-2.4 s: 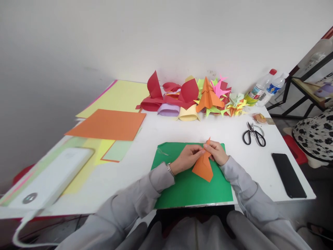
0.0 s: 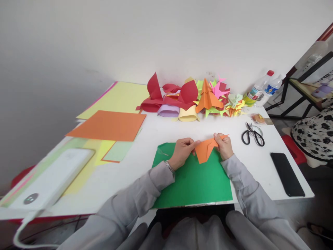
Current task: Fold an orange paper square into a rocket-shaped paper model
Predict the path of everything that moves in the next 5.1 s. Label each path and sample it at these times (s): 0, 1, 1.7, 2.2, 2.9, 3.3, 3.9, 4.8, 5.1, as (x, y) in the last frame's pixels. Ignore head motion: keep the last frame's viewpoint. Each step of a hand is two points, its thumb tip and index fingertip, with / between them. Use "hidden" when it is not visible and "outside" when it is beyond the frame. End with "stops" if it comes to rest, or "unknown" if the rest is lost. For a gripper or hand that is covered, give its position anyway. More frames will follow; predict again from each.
folded orange paper model: (206, 149) (199, 156) (203, 158) (207, 160) (207, 162) (207, 163) (207, 160) (203, 148) (202, 146)
left hand: (200, 141)/(194, 150) (205, 150)/(202, 152) (204, 148)/(201, 151) (202, 144)/(202, 149) (204, 145)/(201, 152) (202, 142)/(199, 148) (204, 147)/(202, 153) (201, 142)/(201, 147) (201, 143)/(202, 142)
right hand: (215, 133)/(219, 143) (206, 141)/(208, 152) (203, 146)/(208, 154) (201, 149)/(211, 154) (200, 151)/(210, 156) (200, 150)/(208, 156) (204, 145)/(208, 153) (205, 146)/(206, 144) (205, 143)/(206, 145)

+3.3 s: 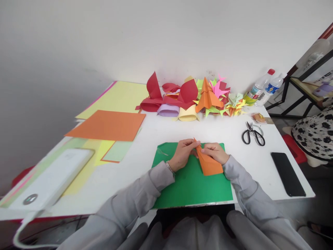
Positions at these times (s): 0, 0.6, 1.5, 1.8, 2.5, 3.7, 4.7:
folded orange paper model: (208, 162) (207, 160) (203, 148) stops
right hand: (200, 150)/(209, 156) (204, 145)/(208, 152) (205, 146)/(206, 144) (205, 143)/(206, 144) (204, 146)/(206, 145) (202, 147)/(203, 147) (202, 146)/(203, 146)

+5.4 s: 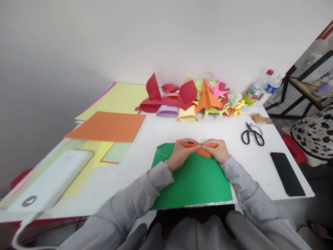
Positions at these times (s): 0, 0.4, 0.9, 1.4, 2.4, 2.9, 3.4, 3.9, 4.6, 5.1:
left hand: (202, 146)/(199, 145) (201, 147)/(198, 145) (200, 146)/(198, 144) (199, 145)/(197, 144) (200, 145)/(196, 144) (200, 144)/(198, 141) (198, 143)/(196, 141) (198, 142)/(195, 141) (195, 138)/(194, 140) (194, 137)/(194, 141)
right hand: (201, 147)/(202, 147) (201, 149)/(202, 139) (204, 146)/(203, 140) (203, 145)/(204, 144) (206, 142)/(206, 145) (204, 143)/(206, 145) (207, 139)/(209, 145) (206, 141)/(206, 143) (210, 137)/(209, 141) (213, 135)/(210, 141)

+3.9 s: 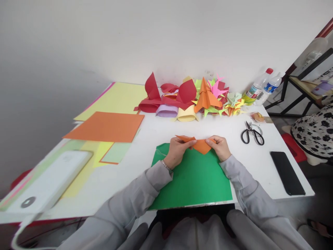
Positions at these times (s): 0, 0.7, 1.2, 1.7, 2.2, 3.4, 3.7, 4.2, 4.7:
folded orange paper model: (200, 145) (201, 143) (201, 142) (203, 157) (203, 160) (203, 157) (203, 156) (202, 155) (199, 146)
left hand: (197, 141)/(195, 141) (194, 138)/(194, 140) (193, 137)/(193, 140) (202, 147)/(199, 149) (201, 145)/(198, 149) (202, 146)/(200, 148) (202, 147)/(200, 148) (201, 145)/(199, 147) (196, 139)/(194, 140)
right hand: (205, 141)/(206, 143) (209, 136)/(208, 140) (212, 134)/(209, 141) (203, 147)/(203, 148) (200, 151)/(203, 152) (201, 146)/(203, 148) (200, 149)/(203, 151) (199, 149)/(206, 153) (203, 143)/(205, 148)

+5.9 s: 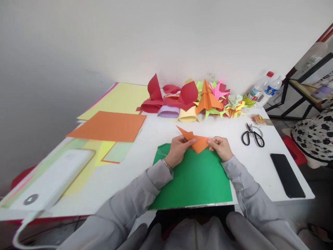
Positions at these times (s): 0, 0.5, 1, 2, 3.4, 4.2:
folded orange paper model: (197, 142) (198, 142) (199, 138) (201, 139) (205, 141) (205, 141)
left hand: (197, 140)/(196, 137) (198, 140)/(196, 137) (202, 145)/(199, 148) (200, 144)/(199, 144) stops
right hand: (207, 141)/(210, 146) (205, 143)/(207, 144) (201, 147)/(203, 147) (206, 145)/(206, 143) (213, 137)/(213, 136) (212, 137)/(215, 130)

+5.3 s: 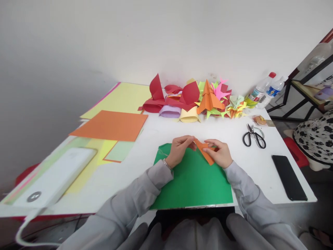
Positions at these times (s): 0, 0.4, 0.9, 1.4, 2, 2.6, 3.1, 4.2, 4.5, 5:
folded orange paper model: (203, 149) (203, 144) (203, 145) (204, 143) (204, 151) (206, 155) (206, 156) (201, 143) (199, 139) (198, 138)
left hand: (195, 139)/(198, 144) (202, 146)/(202, 145) (199, 147)/(204, 145) (199, 148)/(204, 145) (203, 147)/(201, 147) (204, 147)/(203, 147) (204, 148)/(202, 148) (202, 143)/(200, 143) (200, 141)/(198, 141) (198, 139)/(198, 140)
right hand: (203, 149)/(203, 143) (206, 146)/(206, 142) (208, 146)/(207, 145) (207, 146)/(205, 145) (205, 146)/(204, 147) (204, 147)/(204, 148) (204, 148)/(204, 149) (203, 143)/(204, 144) stops

